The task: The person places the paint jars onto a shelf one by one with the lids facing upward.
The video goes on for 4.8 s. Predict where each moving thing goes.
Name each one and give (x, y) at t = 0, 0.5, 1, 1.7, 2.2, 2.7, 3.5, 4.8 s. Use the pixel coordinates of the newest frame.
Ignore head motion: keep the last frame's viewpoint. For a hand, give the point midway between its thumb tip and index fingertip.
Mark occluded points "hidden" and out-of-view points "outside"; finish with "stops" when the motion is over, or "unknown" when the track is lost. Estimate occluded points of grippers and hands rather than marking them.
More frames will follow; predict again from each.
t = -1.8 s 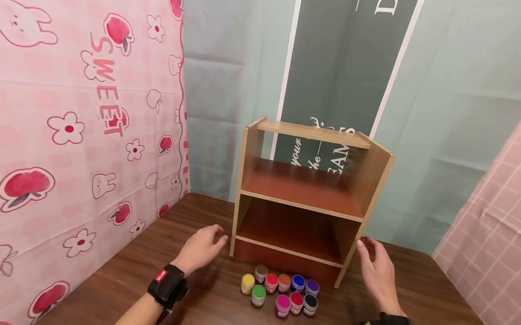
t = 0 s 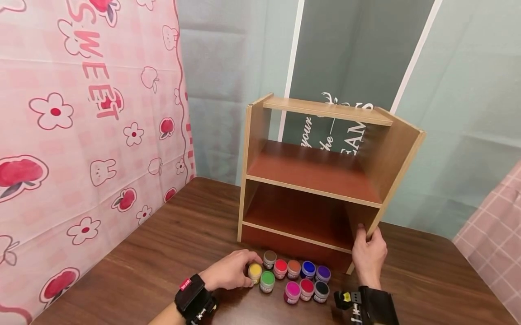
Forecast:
yellow paint jar: (255, 273) (255, 273) (256, 274) (259, 267) (260, 243) (259, 207) (260, 176) (260, 168)
left hand: (261, 278) (260, 283) (262, 283) (265, 275) (267, 250) (267, 212) (268, 180) (265, 172)

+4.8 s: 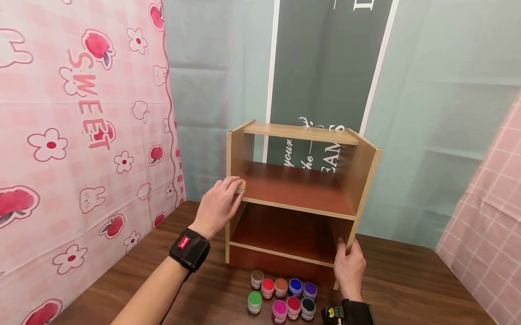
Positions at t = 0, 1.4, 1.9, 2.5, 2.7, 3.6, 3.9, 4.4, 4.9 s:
left hand: (246, 189) (245, 187) (243, 195) (260, 264) (263, 282) (263, 307) stops

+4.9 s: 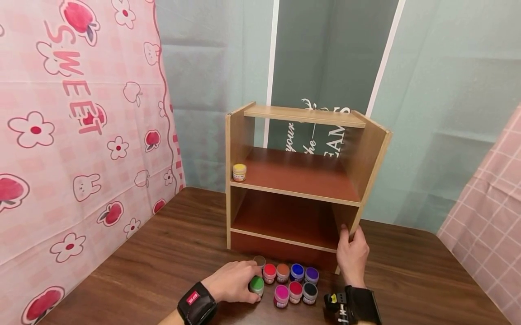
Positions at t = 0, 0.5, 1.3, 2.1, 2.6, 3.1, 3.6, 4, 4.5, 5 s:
green paint jar: (256, 286) (257, 285) (255, 258) (257, 218) (260, 201) (264, 189) (265, 182) stops
left hand: (265, 296) (266, 294) (264, 267) (267, 225) (269, 204) (273, 193) (274, 183) (275, 181) stops

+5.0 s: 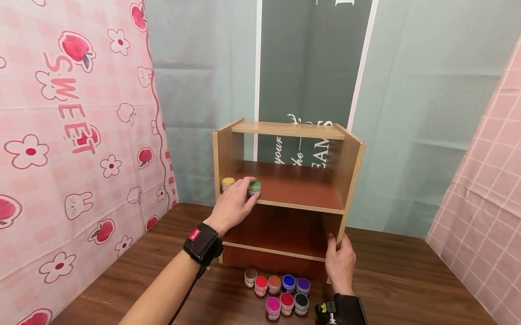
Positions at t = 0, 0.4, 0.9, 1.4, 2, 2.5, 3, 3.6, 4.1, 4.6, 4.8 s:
left hand: (262, 189) (262, 189) (260, 190) (259, 223) (257, 260) (257, 277) (257, 282) stops

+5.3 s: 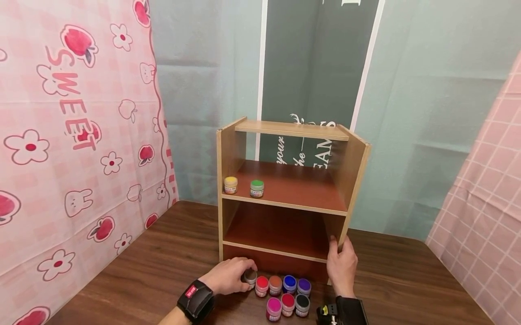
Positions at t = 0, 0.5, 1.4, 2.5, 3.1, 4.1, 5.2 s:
dark brown paint jar: (250, 277) (251, 268) (268, 238) (279, 205) (281, 198) (283, 194) (283, 193)
left hand: (258, 285) (260, 274) (276, 244) (289, 208) (290, 199) (292, 196) (292, 195)

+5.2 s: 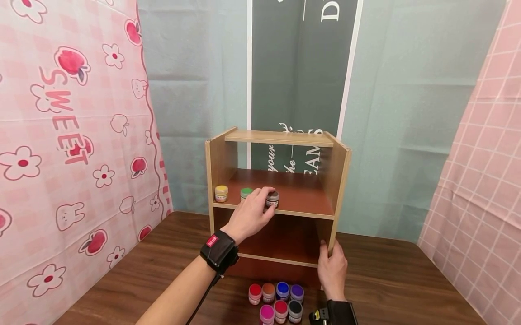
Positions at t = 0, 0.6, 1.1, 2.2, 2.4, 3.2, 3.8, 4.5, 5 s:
left hand: (280, 200) (280, 200) (279, 200) (266, 249) (264, 265) (260, 296) stops

